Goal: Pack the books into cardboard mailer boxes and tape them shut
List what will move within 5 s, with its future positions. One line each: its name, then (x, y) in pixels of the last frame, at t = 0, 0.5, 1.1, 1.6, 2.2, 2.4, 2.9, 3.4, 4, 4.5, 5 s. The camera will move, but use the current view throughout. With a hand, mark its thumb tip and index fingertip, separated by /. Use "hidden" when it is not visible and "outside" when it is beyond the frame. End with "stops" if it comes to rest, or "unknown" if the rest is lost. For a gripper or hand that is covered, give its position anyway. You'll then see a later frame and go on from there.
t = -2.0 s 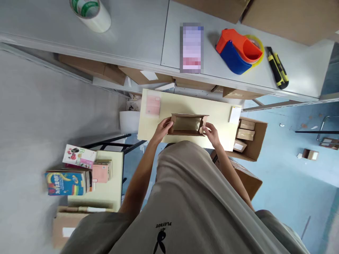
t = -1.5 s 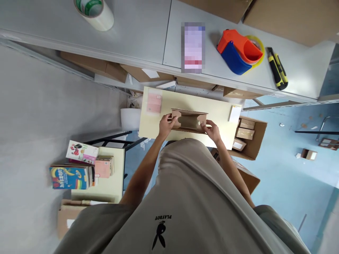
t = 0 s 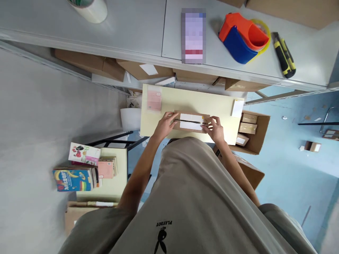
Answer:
orange and blue tape dispenser: (245, 37) (245, 37) (245, 37) (245, 37) (245, 37) (245, 37) (241, 39) (228, 78) (206, 116) (208, 124) (199, 134)
left hand: (176, 122)/(178, 113) (181, 119)/(182, 116) (183, 122)/(186, 119) (184, 114)/(183, 113) (182, 115)/(183, 113) (181, 115)/(183, 113) (217, 67)/(226, 63) (214, 102)/(210, 94) (193, 121)/(184, 100) (192, 134)/(188, 113) (186, 125)/(184, 126)
right hand: (202, 124)/(204, 120) (206, 127)/(205, 123) (209, 124)/(209, 121) (206, 120)/(205, 116) (208, 119)/(206, 116) (208, 121)/(208, 117) (233, 54)/(249, 34) (224, 92)/(224, 88) (200, 128)/(204, 118) (205, 137)/(207, 122) (197, 144)/(204, 134)

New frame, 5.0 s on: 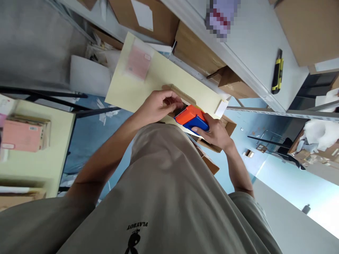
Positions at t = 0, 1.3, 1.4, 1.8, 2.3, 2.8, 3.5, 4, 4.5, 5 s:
small cardboard mailer box: (179, 102) (182, 101) (182, 101) (187, 103) (189, 105) (191, 108) (192, 103) (189, 103) (186, 101) (184, 100)
orange and blue tape dispenser: (193, 119) (183, 119) (183, 118) (187, 119) (186, 121) (184, 123) (201, 114) (205, 109) (202, 110) (193, 109)
left hand: (185, 103)/(179, 104) (169, 94)/(167, 97) (171, 93)/(168, 96) (173, 103)/(174, 98) (184, 116)/(181, 92) (187, 113)/(190, 106) (187, 111)/(185, 104) (185, 110)/(185, 103) unknown
right hand: (189, 128)/(196, 121) (181, 121)/(193, 128) (182, 120)/(193, 127) (186, 121)/(196, 129) (184, 124)/(195, 129) (182, 127)/(194, 131) (198, 116)/(208, 123) (200, 112)/(207, 117) (196, 112)/(202, 113) (185, 109)/(190, 109)

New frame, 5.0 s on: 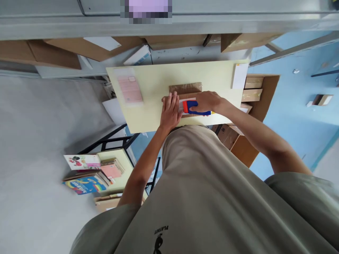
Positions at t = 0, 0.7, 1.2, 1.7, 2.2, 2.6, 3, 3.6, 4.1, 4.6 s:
small cardboard mailer box: (184, 99) (191, 102) (191, 103) (197, 116) (197, 116) (192, 108) (193, 102) (183, 90) (183, 95) (182, 95)
orange and blue tape dispenser: (197, 107) (241, 102) (248, 84) (264, 34) outside outside stops
left hand: (186, 110)/(179, 94) (193, 114)/(183, 95) (193, 114)/(182, 94) (227, 100)/(231, 53) (203, 89)/(195, 57) (180, 114)/(175, 111) (179, 103)/(176, 111) (168, 115)/(169, 108) (163, 94)/(160, 89) (166, 102)/(159, 93)
right hand: (189, 110)/(196, 105) (228, 88)/(241, 96) unknown

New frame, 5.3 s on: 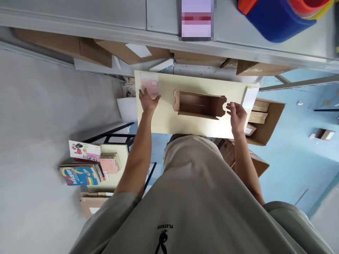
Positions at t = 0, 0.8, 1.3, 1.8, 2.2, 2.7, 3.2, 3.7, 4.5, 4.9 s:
pink book in white foam sleeve: (149, 86) (162, 91) (198, 96) (197, 109) (196, 110) (198, 106) (198, 106) (198, 106) (198, 106) hidden
left hand: (163, 94)/(149, 87) (163, 101)/(160, 100) (198, 105)/(194, 91) (190, 106)/(194, 105) (187, 106)/(193, 107) (186, 108)/(184, 101) (191, 116)/(184, 108) (192, 120)/(189, 115) (193, 118)/(190, 116) (191, 109)/(186, 110)
right hand: (232, 103)/(228, 104) (186, 109)/(182, 101) (211, 105)/(206, 100) (210, 109)/(204, 104) (209, 107)/(203, 106) (216, 106)/(216, 96) (215, 100)/(214, 96) (217, 94)/(215, 96) (211, 97)/(211, 93) (214, 101)/(211, 101)

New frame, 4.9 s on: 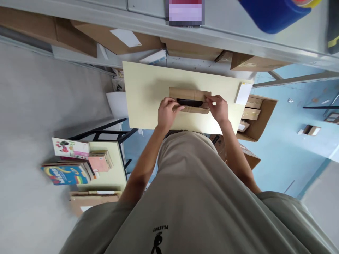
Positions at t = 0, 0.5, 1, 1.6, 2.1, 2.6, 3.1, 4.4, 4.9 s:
orange and blue tape dispenser: (275, 12) (275, 12) (275, 12) (275, 12) outside (223, 105) (194, 116) (179, 114) (185, 114)
left hand: (183, 105)/(178, 105) (174, 100)/(173, 96) (173, 107)/(172, 103) (171, 107)/(174, 106) (223, 63)/(230, 59) (206, 118)/(201, 112) (183, 112)/(185, 104) (171, 94)/(171, 100) (177, 104)/(175, 97)
right hand: (207, 97)/(204, 96) (204, 103)/(204, 99) (206, 111)/(202, 105) (206, 108)/(202, 107) (256, 18)/outside (211, 115)/(212, 103) (190, 125)/(198, 117) (179, 116)/(198, 119) (183, 115)/(200, 119)

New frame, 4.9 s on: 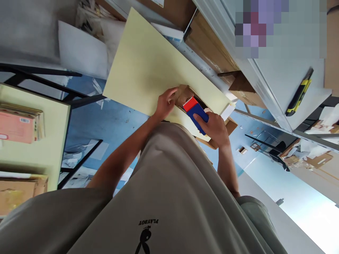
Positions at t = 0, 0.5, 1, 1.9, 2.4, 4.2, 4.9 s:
small cardboard mailer box: (188, 101) (193, 105) (194, 108) (188, 109) (192, 111) (188, 107) (190, 106)
orange and blue tape dispenser: (197, 114) (195, 118) (201, 119) (201, 120) (228, 136) (213, 121) (216, 120)
left hand: (180, 98)/(179, 90) (196, 112)/(192, 91) (195, 109)/(194, 95) (189, 119)/(193, 99) (193, 120)/(195, 100) (196, 122)/(195, 103) (198, 115)/(191, 94)
right hand: (192, 113)/(200, 123) (190, 119)/(200, 123) (195, 117)/(205, 120) (196, 119)/(202, 117) (221, 134)/(226, 138) (212, 124)/(214, 121) (218, 118)/(210, 121)

